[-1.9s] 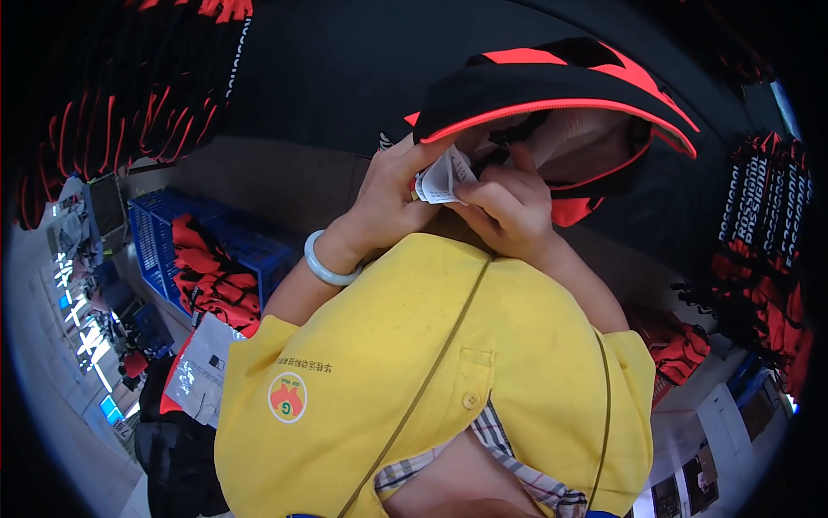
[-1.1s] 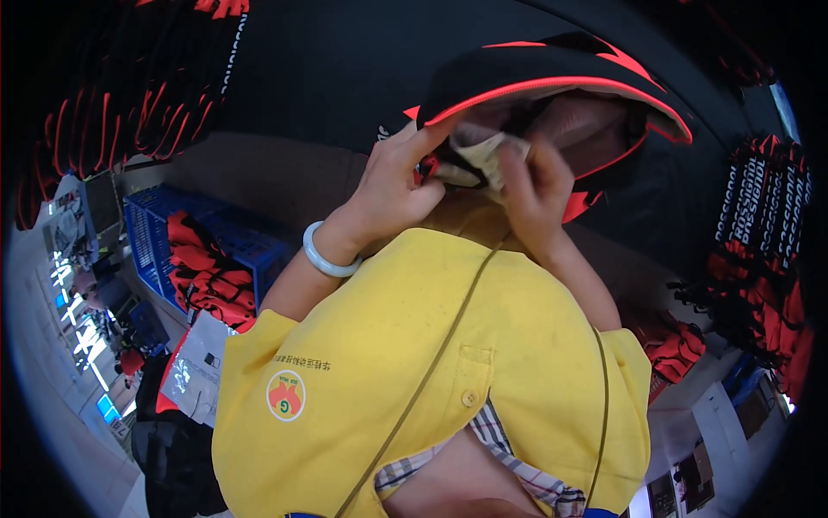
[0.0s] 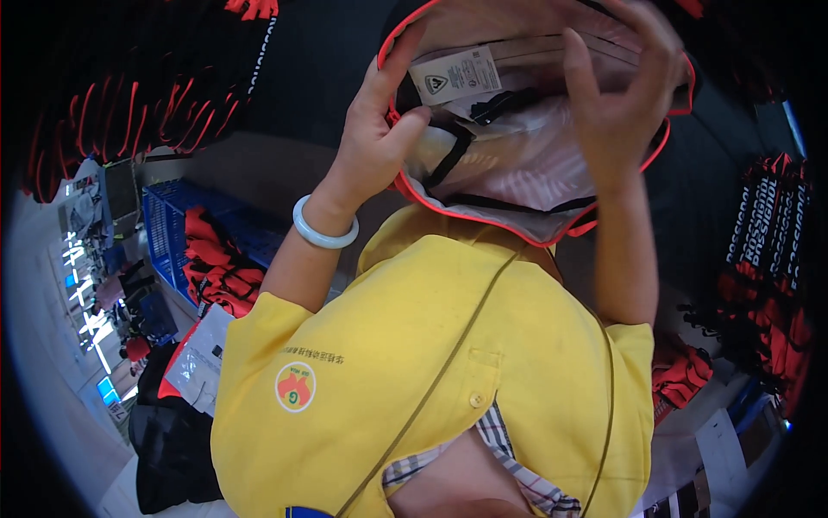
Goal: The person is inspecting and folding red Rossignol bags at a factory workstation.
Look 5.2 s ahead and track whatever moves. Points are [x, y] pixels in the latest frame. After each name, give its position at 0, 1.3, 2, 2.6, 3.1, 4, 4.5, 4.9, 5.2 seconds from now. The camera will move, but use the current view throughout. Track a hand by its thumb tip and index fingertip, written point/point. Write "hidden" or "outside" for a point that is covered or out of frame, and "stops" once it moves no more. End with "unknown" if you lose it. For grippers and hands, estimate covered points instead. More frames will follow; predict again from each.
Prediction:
red and black Rossignol backpack: [530, 110] outside [518, 143] [503, 176] [542, 9] [485, 36] [552, 258] [555, 181] [578, 86]
left hand: [424, 110]/[425, 26] [527, 126]/[503, 91] [491, 163]/[487, 178] [486, 198]/[492, 201] [146, 6]/outside outside [533, 367]/[613, 253] [571, 260]/[621, 183] [487, 14]/outside

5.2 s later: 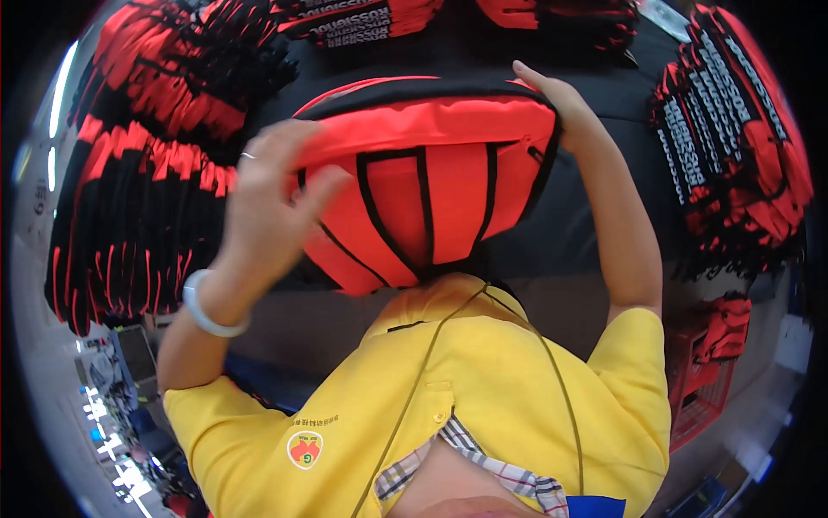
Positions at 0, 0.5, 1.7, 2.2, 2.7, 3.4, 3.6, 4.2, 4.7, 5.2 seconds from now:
red and black Rossignol backpack: [420, 179] [396, 176] [333, 259] [343, 248] [383, 234] [398, 229] [398, 228] [371, 236] [417, 220] [443, 228]
left hand: [339, 176]/[323, 116] [268, 213]/[290, 151] [293, 232]/[298, 243] [354, 292]/[356, 270] [410, 227]/[414, 214] [436, 232]/[435, 233] [437, 233]/[437, 234] [397, 316]/[406, 308] [441, 230]/[445, 207] [455, 282]/[472, 265]
right hand: [518, 65]/[507, 85] [520, 77]/[503, 94] [373, 326]/[338, 299] [395, 297]/[378, 280] [437, 293]/[417, 279] [439, 290]/[429, 281] [443, 289]/[433, 279] [430, 282]/[413, 254] [497, 151]/[502, 121] [474, 126]/[502, 135]

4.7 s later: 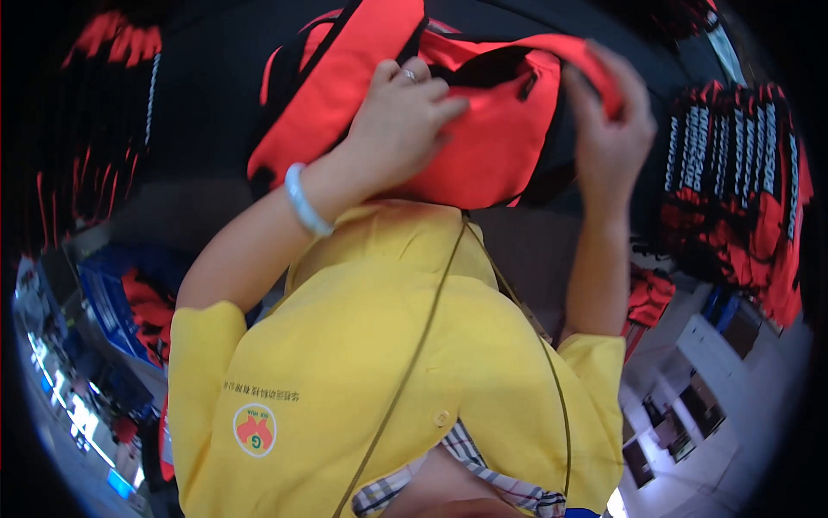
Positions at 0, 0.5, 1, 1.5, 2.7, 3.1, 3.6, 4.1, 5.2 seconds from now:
red and black Rossignol backpack: [420, 110] [449, 129] [480, 75] [478, 77] [452, 95] [469, 59] [459, 66] [466, 78] [464, 101]
left hand: [444, 130]/[461, 103] [457, 211]/[488, 197] [284, 2]/outside [349, 47]/[370, 49] [321, 125]/[296, 109] [326, 50]/[300, 43] [444, 122]/[434, 91] [421, 113]/[412, 109] [256, 177]/[281, 163]
right hand: [575, 75]/[599, 47] [518, 22]/[543, 46] [646, 7]/outside [564, 102]/[541, 75] [560, 156]/[579, 149] [588, 71]/[614, 71] [518, 127]/[521, 131] [509, 149]/[524, 144] [548, 217]/[536, 195]

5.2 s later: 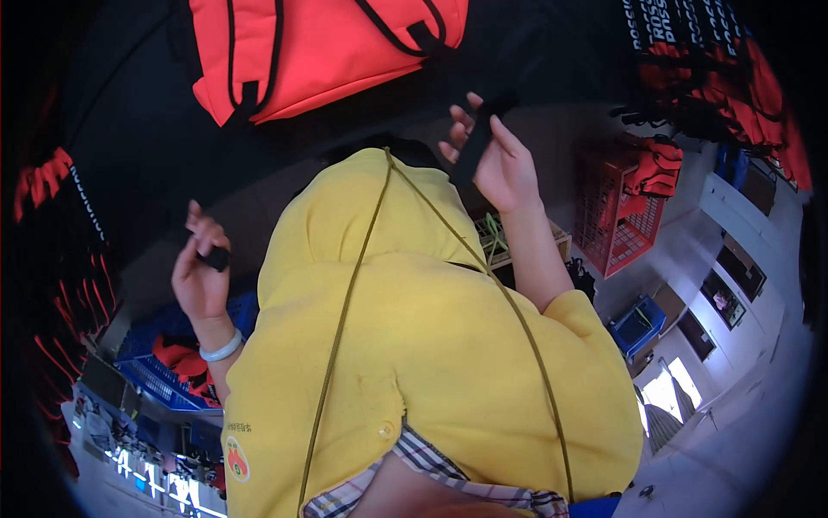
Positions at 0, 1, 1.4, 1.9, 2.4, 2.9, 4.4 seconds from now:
red and black Rossignol backpack: [330, 41] [309, 47] [303, 51] [301, 57] [315, 56] [316, 61] [303, 48]
black thread snips: hidden hidden hidden [424, 157] [449, 191] [449, 192] [496, 153]
left hand: [183, 232]/[198, 205] [284, 169]/[311, 137] [324, 163]/[350, 152] [366, 171]/[377, 164] [386, 173]/[388, 171] [385, 192]/[391, 187] [372, 230]/[380, 218]
right hand: [498, 117]/[473, 97] [418, 89]/[364, 82] [387, 123]/[348, 124] [425, 165]/[430, 156] [429, 196]/[444, 181] [426, 199]/[440, 188] [473, 164]/[467, 137]

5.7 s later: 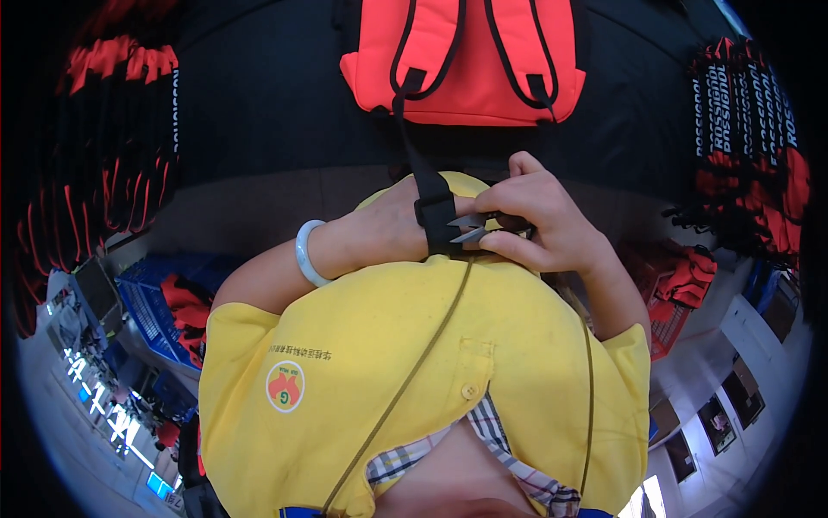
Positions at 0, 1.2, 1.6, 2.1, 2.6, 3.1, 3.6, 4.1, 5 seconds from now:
red and black Rossignol backpack: [466, 54] [463, 60] [464, 65] [465, 68] [473, 66] [481, 63] stops
black thread snips: [492, 225] [510, 163] [511, 164] [504, 167] [522, 156] hidden hidden hidden [494, 196]
left hand: [473, 247]/[487, 230] [473, 222]/[473, 203] [471, 219]/[469, 200] [471, 222]/[465, 201] [478, 216]/[473, 202] [489, 198]/[495, 188] [483, 163]/[498, 162] [466, 141]/[488, 144] [472, 141]/[502, 143]
right hand: [487, 244]/[483, 216] [479, 185]/[483, 177] [471, 190]/[463, 175] [477, 192]/[467, 180] [513, 166]/[500, 152] [528, 180]/[498, 180] [517, 150]/[499, 146] [488, 173]/[491, 159] [485, 192]/[477, 166]

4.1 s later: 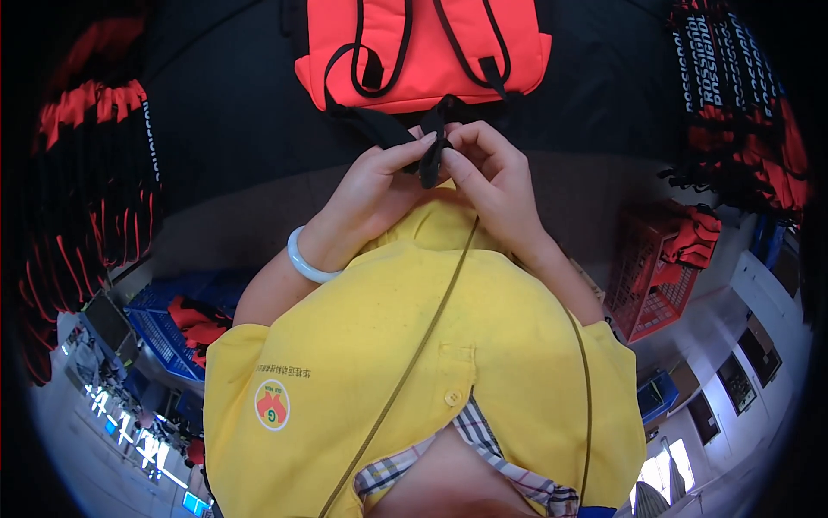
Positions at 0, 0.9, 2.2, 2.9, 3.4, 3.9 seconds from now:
red and black Rossignol backpack: [422, 48] [421, 50] [433, 56] [430, 52] outside outside
left hand: [419, 129]/[444, 128] [425, 128]/[460, 124] [352, 113]/[359, 117] [218, 93]/[219, 90] [374, 82]/[364, 61] [370, 147]/[369, 98]
right hand: [445, 159]/[448, 144] [445, 180]/[435, 153] [532, 107]/[522, 120] [586, 115]/[580, 107] outside [419, 147]/[420, 122]

